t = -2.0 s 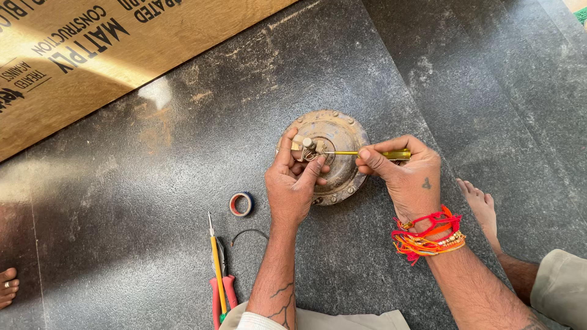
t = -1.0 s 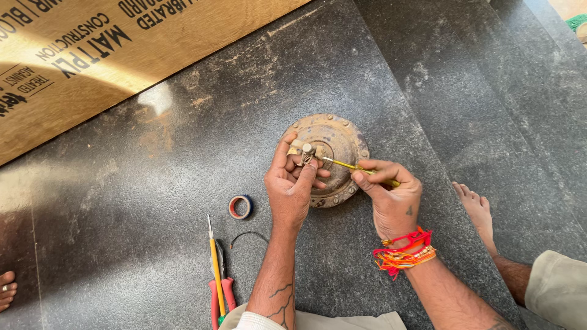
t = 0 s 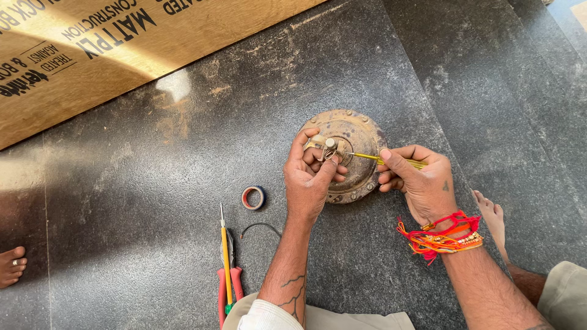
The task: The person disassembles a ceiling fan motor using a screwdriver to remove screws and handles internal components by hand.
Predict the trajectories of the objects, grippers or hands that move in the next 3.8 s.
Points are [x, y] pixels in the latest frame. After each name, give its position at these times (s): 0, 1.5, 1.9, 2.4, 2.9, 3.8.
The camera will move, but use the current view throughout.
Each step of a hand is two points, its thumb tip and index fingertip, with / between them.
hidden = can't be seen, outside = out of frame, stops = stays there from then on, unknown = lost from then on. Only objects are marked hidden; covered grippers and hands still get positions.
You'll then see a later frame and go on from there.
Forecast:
small yellow screwdriver: [387, 160] hidden [346, 169] [370, 156] [363, 157] [363, 159]
round rusty fan motor: [341, 157] [311, 158] [325, 152] [337, 153] [333, 148] [334, 149]
beige plastic connector bracket: [325, 146] [294, 145] [306, 145] [327, 144] [328, 135] [327, 134]
left hand: [333, 157]/[316, 128] [303, 151]/[297, 131] [315, 158]/[297, 134] [322, 151]/[303, 125] [325, 144]/[322, 130] [328, 146]/[319, 127]
right hand: [388, 155]/[385, 156] [368, 120]/[369, 108] [348, 171]/[351, 170] [375, 154]/[376, 156] [366, 158]/[369, 155] [364, 159]/[365, 159]

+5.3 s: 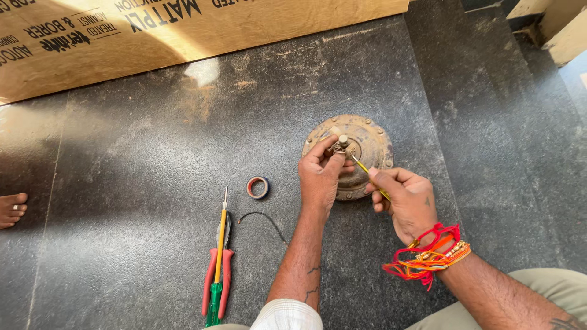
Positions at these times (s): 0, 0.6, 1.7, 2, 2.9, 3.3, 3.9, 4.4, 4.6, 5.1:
small yellow screwdriver: [371, 176] [369, 175] [387, 195] hidden hidden [392, 202] [388, 202] [389, 195] [394, 162] [387, 160]
left hand: [339, 153]/[336, 135] [333, 155]/[336, 135] [347, 150]/[338, 132] [354, 160]/[349, 127] [357, 171]/[348, 129] [365, 168]/[345, 132] [346, 154]/[336, 136] [337, 151]/[330, 131] [332, 147]/[330, 124] [359, 154]/[352, 133]
right hand: [376, 171]/[374, 181] [377, 172]/[373, 178] [380, 191]/[384, 179] [361, 166]/[357, 162] [354, 176]/[361, 191] [368, 162]/[376, 157] [396, 226]/[404, 203] [410, 209]/[401, 203] [409, 170]/[396, 170] [385, 165]/[381, 159]

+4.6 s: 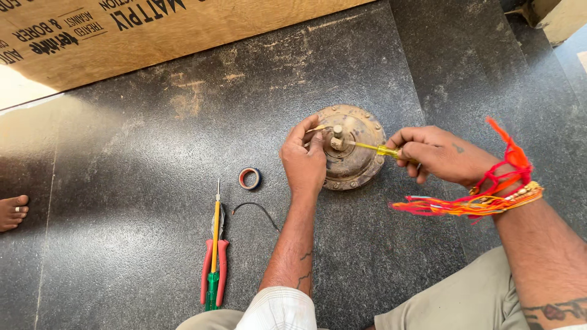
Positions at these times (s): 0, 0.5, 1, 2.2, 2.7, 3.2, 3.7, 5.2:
small yellow screwdriver: [382, 149] [374, 147] [369, 147] [361, 150] [361, 152] [363, 148] [360, 155] [360, 155]
beige plastic connector bracket: [326, 131] [338, 136] [331, 136] stops
left hand: [322, 137]/[319, 115] [349, 143]/[340, 122] [338, 138]/[326, 130] [337, 136]/[323, 137] stops
right hand: [397, 156]/[386, 158] [372, 152]/[370, 147] [368, 153]/[366, 143] [361, 154]/[360, 150] [353, 158]/[356, 153] [363, 147]/[362, 151] [365, 148]/[360, 156] [355, 162]/[358, 153]

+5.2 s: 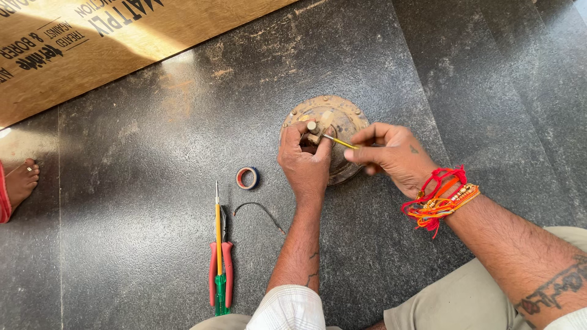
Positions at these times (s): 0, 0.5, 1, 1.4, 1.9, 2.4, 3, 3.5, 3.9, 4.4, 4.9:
small yellow screwdriver: [353, 148] [373, 151] [364, 141] [364, 138] [365, 137] [365, 138] [364, 137] [364, 138] [363, 138] [367, 142] [377, 128]
beige plastic connector bracket: [318, 129] [324, 129] [323, 129] [323, 128] [325, 129] [322, 129] [321, 129] [322, 131] [321, 131] [326, 129] [323, 99]
left hand: [328, 130]/[314, 128] [319, 144]/[311, 133] [319, 142]/[313, 138] [318, 141]/[313, 137] [324, 148]/[315, 137] [324, 145]/[314, 137] [322, 147]/[313, 137] [330, 143]/[315, 137] [330, 140]/[314, 136] [336, 139]/[324, 139] [316, 114]/[305, 111]
right hand: [349, 155]/[352, 144] [337, 144]/[343, 144] [332, 135]/[332, 132] [332, 131]/[333, 129] [332, 136]/[334, 126] [332, 129]/[329, 141] [334, 125]/[333, 136] [336, 136]/[333, 129] [335, 132]/[332, 129] [345, 122]/[341, 128] [355, 106]/[351, 106]

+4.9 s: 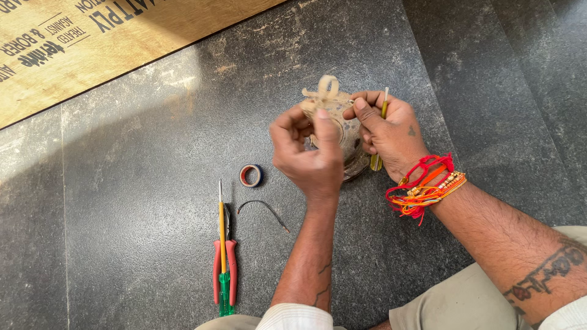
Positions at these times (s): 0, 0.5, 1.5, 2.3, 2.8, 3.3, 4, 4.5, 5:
small yellow screwdriver: [381, 126] [387, 123] [397, 117] [377, 99] [364, 104] [347, 130] [353, 122] [348, 129] [352, 132]
beige plastic connector bracket: [325, 97] [298, 118] [253, 142] [255, 148] stops
left hand: [318, 113]/[307, 110] [281, 128]/[316, 95] [253, 149]/[241, 138] [320, 118]/[336, 105] [334, 125]/[325, 110] [339, 124]/[324, 120] [341, 123]/[322, 122] [335, 121]/[319, 121] [334, 124]/[329, 108]
right hand: [358, 104]/[354, 105] [321, 159]/[314, 147] [375, 137]/[387, 117] [372, 112]/[368, 86] [364, 111]/[367, 107] [346, 136]/[349, 144] [353, 129]/[357, 133] [350, 136]/[353, 145] [349, 134]/[352, 130]

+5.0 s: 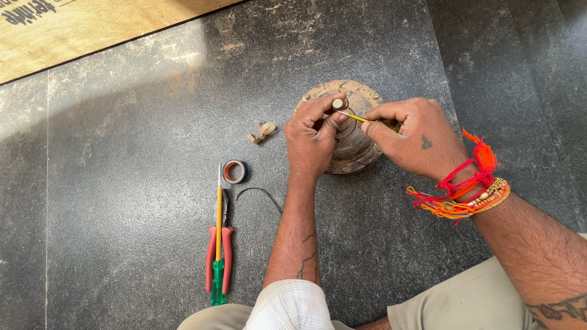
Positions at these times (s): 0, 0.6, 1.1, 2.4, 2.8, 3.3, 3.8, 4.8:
small yellow screwdriver: [369, 122] [362, 126] [365, 125] [380, 112] [375, 120] [359, 126] [371, 117] [392, 98]
right hand: [367, 124]/[368, 120] [362, 132]/[364, 128] [357, 131]/[356, 120] [372, 114]/[373, 103] [366, 119]/[370, 111] [352, 125]/[356, 124] [357, 134]/[370, 113] [384, 105]/[386, 96]

